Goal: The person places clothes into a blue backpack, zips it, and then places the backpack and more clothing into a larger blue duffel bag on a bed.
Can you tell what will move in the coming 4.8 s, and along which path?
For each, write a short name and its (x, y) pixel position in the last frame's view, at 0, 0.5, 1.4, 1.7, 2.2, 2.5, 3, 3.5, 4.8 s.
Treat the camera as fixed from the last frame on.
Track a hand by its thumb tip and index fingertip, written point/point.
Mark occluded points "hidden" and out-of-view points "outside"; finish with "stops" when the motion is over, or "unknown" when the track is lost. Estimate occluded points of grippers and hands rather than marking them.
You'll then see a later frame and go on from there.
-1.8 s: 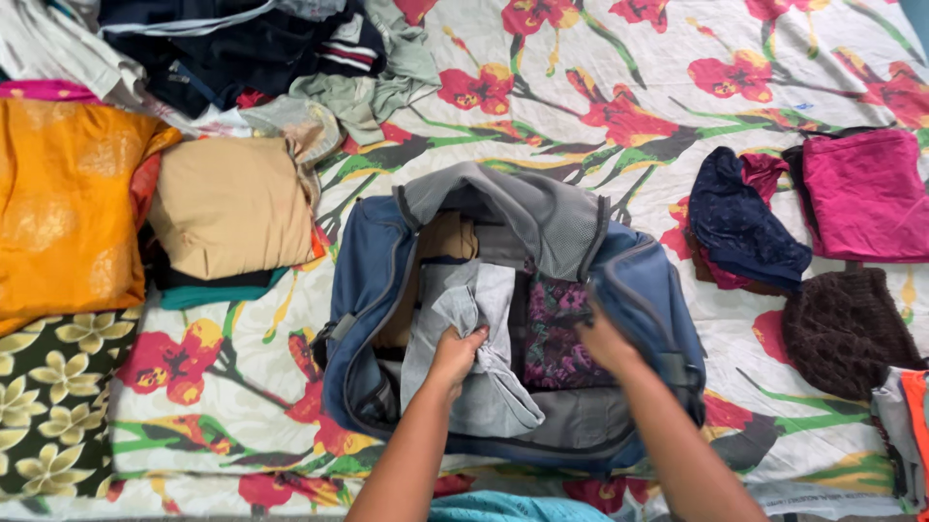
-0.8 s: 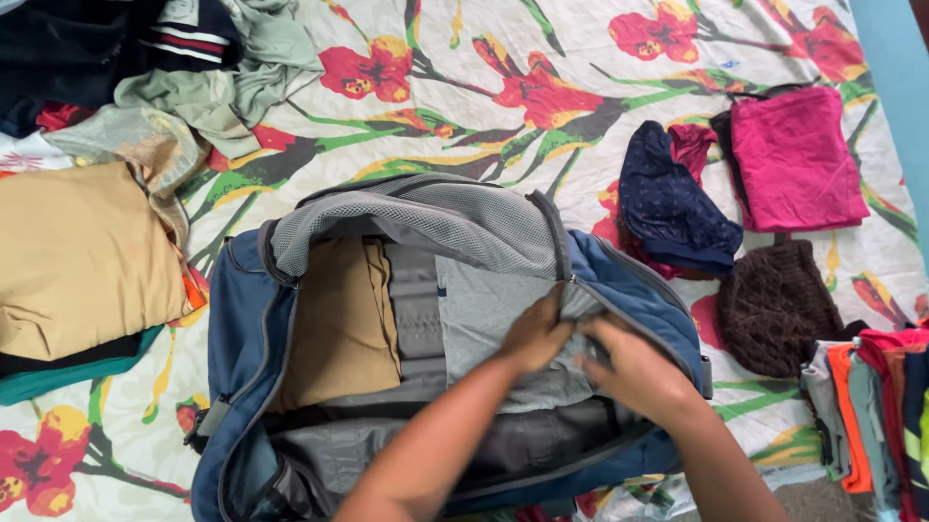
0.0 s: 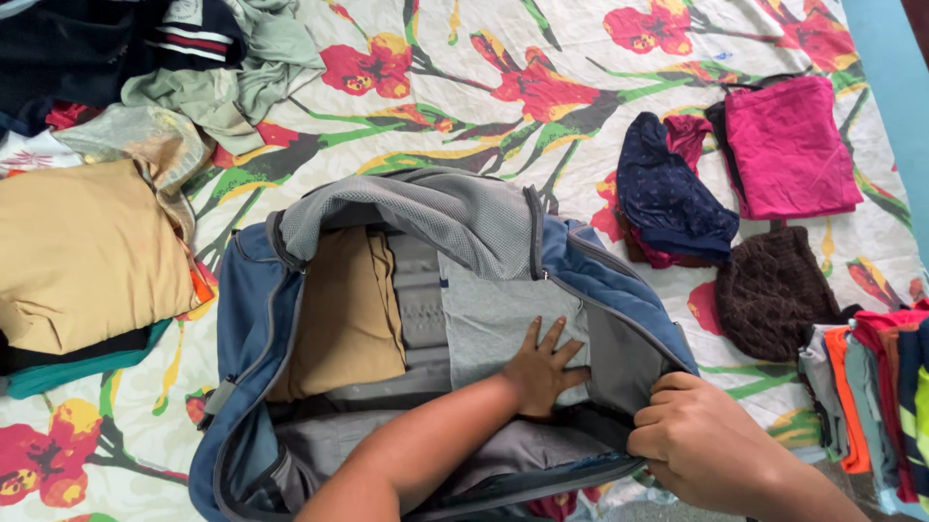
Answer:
folded gray garment: (508, 331) (507, 318) (479, 369) stops
blue duffel bag: (443, 355) (435, 340) (474, 375) stops
left hand: (559, 408)/(588, 370) (582, 321)/(587, 291) (249, 419)/(324, 353) outside/(148, 485) outside outside outside outside outside
right hand: (647, 482)/(655, 463) (641, 443)/(629, 429) (549, 509)/(507, 460) outside/(339, 454) outside outside (9, 426)/(8, 421) (108, 446)/(106, 437) outside/(14, 387)

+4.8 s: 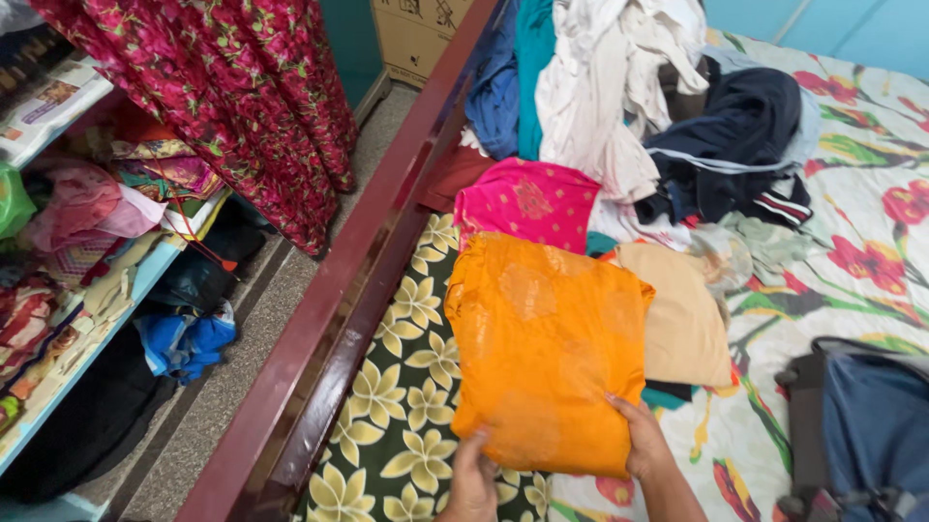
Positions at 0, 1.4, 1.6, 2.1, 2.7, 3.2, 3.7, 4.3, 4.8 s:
folded orange garment with gold pattern: (549, 352) outside outside outside outside outside outside outside outside
blue duffel bag: (864, 435) (864, 435) (864, 435) (864, 435) (864, 435) (864, 435) (864, 435) outside outside
left hand: (481, 426)/(487, 410) outside outside/(593, 516) outside outside (863, 482)/(813, 434) outside (858, 426)/(845, 379) outside
right hand: (609, 397)/(604, 386) outside outside outside outside outside outside outside (744, 393)/(754, 366)

